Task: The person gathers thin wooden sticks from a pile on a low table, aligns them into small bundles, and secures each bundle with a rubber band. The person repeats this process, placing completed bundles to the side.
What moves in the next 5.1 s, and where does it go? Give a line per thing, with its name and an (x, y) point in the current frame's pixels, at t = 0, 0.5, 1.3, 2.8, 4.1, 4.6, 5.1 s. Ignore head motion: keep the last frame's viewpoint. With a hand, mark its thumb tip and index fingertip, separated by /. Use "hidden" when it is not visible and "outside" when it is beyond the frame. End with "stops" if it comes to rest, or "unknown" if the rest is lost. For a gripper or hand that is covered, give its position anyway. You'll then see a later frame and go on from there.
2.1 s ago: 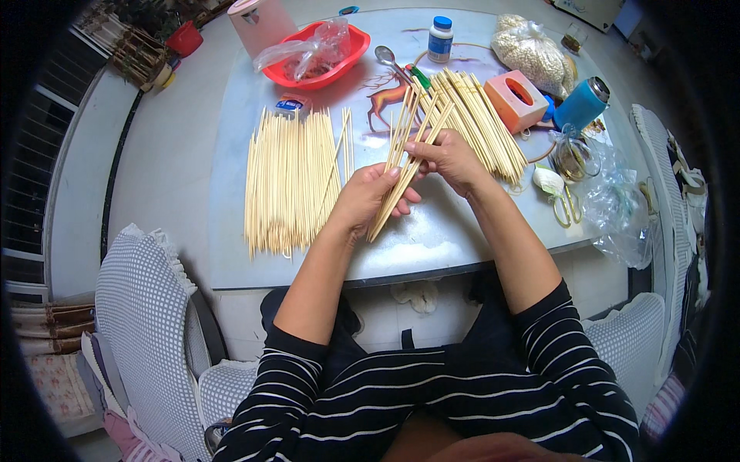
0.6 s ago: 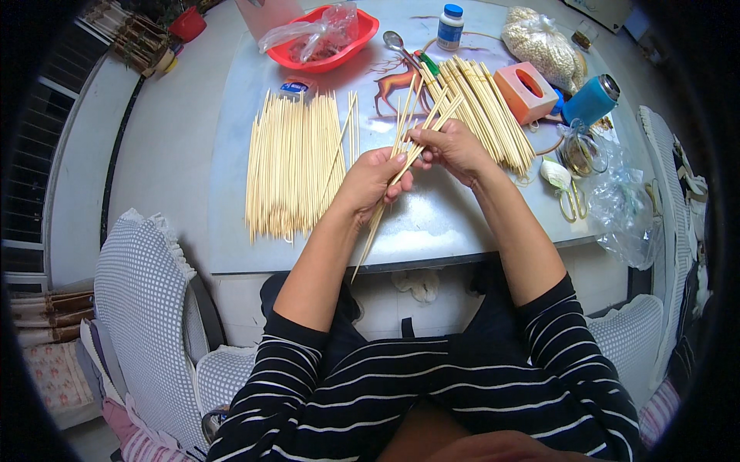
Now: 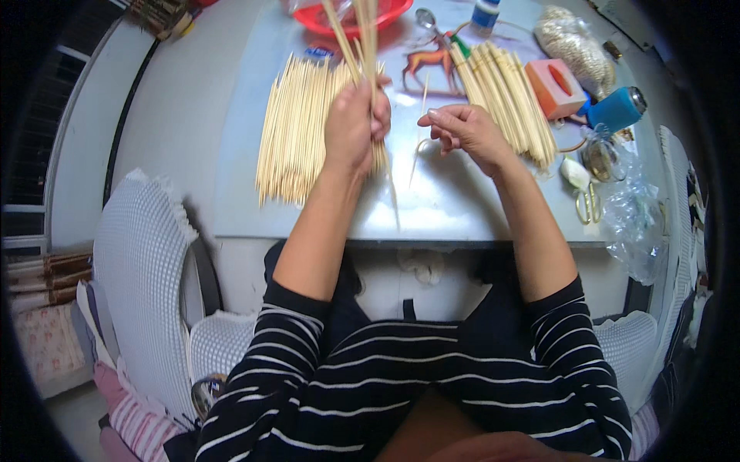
bundle of thin wooden sticks: (368, 92) (383, 96) (434, 129) (427, 121) (427, 122) (426, 127) (430, 128)
left hand: (365, 79)/(387, 86) (405, 101)/(404, 114) (441, 129)/(452, 141) (433, 123)/(439, 137) (430, 131)/(440, 135) (436, 135)/(450, 137) (440, 139)/(450, 149)
right hand: (430, 112)/(422, 127) (417, 126)/(416, 134) (443, 103)/(440, 109) (450, 105)/(442, 97) (450, 101)/(446, 99) (449, 101)/(445, 100) (446, 106)/(443, 106)

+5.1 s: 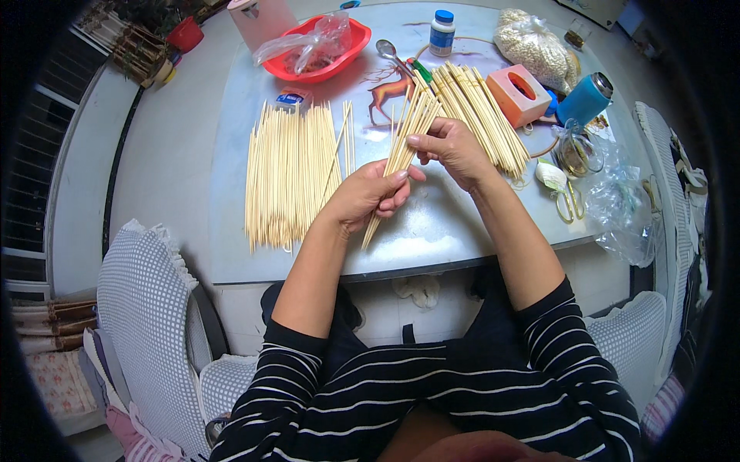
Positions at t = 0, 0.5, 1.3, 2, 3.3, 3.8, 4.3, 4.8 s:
bundle of thin wooden sticks: (397, 162) (398, 161) (403, 169) (399, 171) (385, 162) (374, 157) (396, 168) (373, 150)
thin yellow rubber band: hidden hidden hidden (427, 137) (396, 150) (399, 125) (430, 137) (396, 124)
left hand: (406, 171)/(419, 178) (407, 173)/(418, 181) (400, 153)/(414, 188) (405, 159)/(399, 193) (385, 145)/(398, 167) (364, 131)/(397, 133) (409, 155)/(418, 165) (380, 138)/(395, 135)
right hand: (408, 138)/(406, 138) (424, 116)/(414, 120) (472, 85)/(430, 84) (427, 139)/(423, 123) (401, 154)/(406, 153) (436, 112)/(438, 123) (461, 97)/(450, 103) (414, 138)/(423, 143)

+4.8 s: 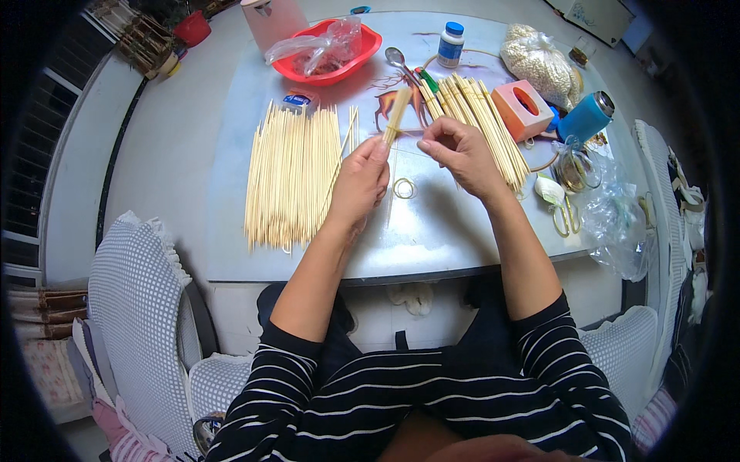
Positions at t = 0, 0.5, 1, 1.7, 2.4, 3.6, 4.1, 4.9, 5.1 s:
bundle of thin wooden sticks: (379, 156) (395, 175) (396, 165) (380, 173) (381, 174) (379, 173) (373, 172) (354, 158) (354, 156)
thin yellow rubber band: (404, 132) (442, 150) (419, 134) (432, 145) (433, 145) (436, 139) (438, 135) hidden hidden
left hand: (387, 144)/(401, 142) (409, 173)/(414, 157) (402, 155)/(422, 147) (395, 171)/(398, 158) (395, 173)/(397, 160) (399, 170)/(403, 156) (391, 170)/(389, 158) (364, 142)/(375, 160) (365, 143)/(376, 160)
right hand: (421, 146)/(429, 152) (462, 118)/(450, 126) (459, 122)/(455, 137) (442, 131)/(447, 136) (438, 132)/(442, 138) (440, 126)/(443, 136) (443, 123)/(443, 134) (410, 172)/(416, 168) (406, 178)/(412, 176)

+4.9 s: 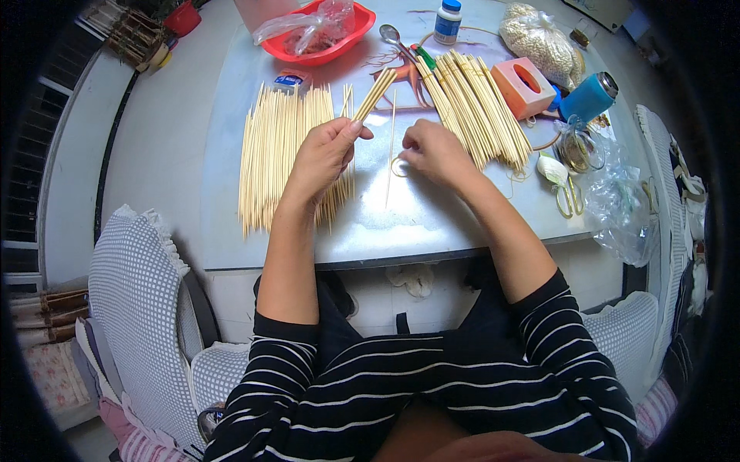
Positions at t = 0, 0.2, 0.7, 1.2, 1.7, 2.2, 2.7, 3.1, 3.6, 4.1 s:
bundle of thin wooden sticks: (349, 136) (349, 135) (369, 146) (349, 137) (343, 136) (340, 136) (372, 146) (355, 139) (379, 143) (365, 128)
thin yellow rubber band: (400, 166) (399, 168) (402, 141) (397, 130) (398, 129) (397, 128) (404, 147) (389, 167) stops
left hand: (359, 119)/(372, 137) (361, 120)/(372, 138) (393, 135)/(397, 146) (375, 129)/(378, 136) (365, 124)/(368, 134) (364, 126)/(363, 133) (400, 141)/(396, 149) (382, 129)/(378, 140) (387, 132)/(383, 160) (366, 112)/(377, 147)
right hand: (408, 151)/(414, 146) (405, 157)/(410, 155) (407, 131)/(411, 137) (416, 121)/(421, 128) (420, 124)/(425, 131) (427, 129)/(434, 132) (416, 126)/(419, 134) (413, 129)/(411, 134) (426, 112)/(428, 88) (449, 91)/(461, 124)

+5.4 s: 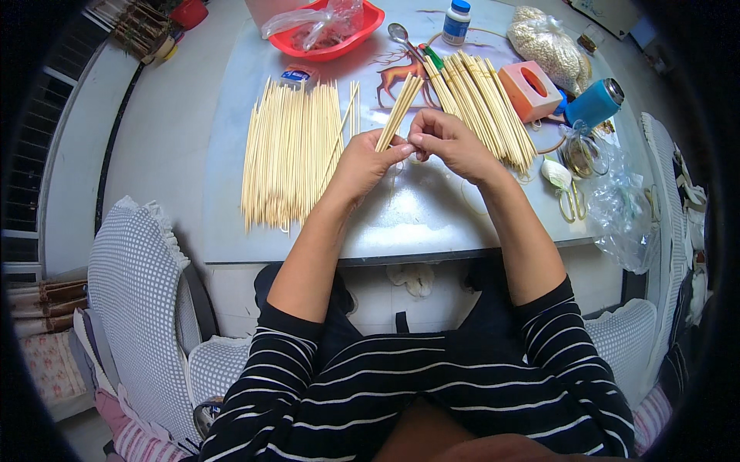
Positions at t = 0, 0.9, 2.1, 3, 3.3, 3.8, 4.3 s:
bundle of thin wooden sticks: (379, 150) (384, 144) (384, 138) (373, 154) (374, 156) (382, 157) (400, 149)
thin yellow rubber band: (410, 150) (440, 106) (428, 93) (444, 138) (446, 138) (437, 127) (434, 102)
left hand: (409, 147)/(403, 151) (395, 133)/(384, 160) (395, 122)/(391, 158) (405, 150)/(378, 155) (406, 153)/(379, 155) (408, 147)/(387, 159) (407, 132)/(407, 169)
right hand: (411, 138)/(415, 139) (430, 123)/(432, 94) (441, 107)/(433, 108) (442, 117)/(451, 129) (439, 118)/(451, 132) (440, 111)/(438, 117) (450, 94)/(433, 91)

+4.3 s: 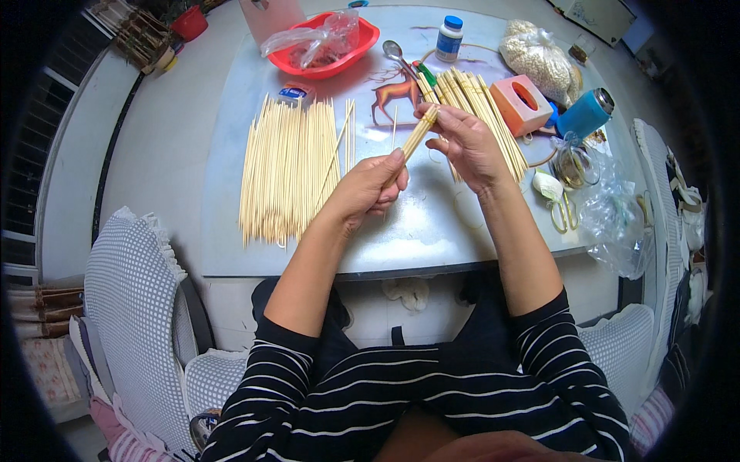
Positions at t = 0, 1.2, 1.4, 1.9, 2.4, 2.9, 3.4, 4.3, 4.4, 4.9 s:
bundle of thin wooden sticks: (393, 166) (366, 156) (361, 152) (350, 169) (385, 190) (386, 196) (386, 194) (386, 182) (390, 181) (391, 186)
thin yellow rubber band: (427, 120) (355, 98) (331, 103) (329, 118) (398, 143) (398, 140) (400, 139) (399, 140) (404, 142) (417, 160)
left hand: (400, 150)/(400, 185) (360, 134)/(382, 143) (351, 131)/(368, 131) (341, 127)/(343, 108) (402, 163)/(393, 123) (404, 159)/(393, 131) (404, 159)/(400, 132) (394, 145)/(409, 133) (400, 147)/(411, 135) (418, 167)/(424, 150)
right hand: (442, 112)/(426, 109) (390, 164)/(388, 171) (378, 189)/(384, 197) (376, 196)/(380, 202) (407, 152)/(411, 145) (413, 145)/(412, 141) (420, 130)/(415, 132) (442, 118)/(425, 120) (441, 118)/(422, 118) (437, 127)/(430, 133)

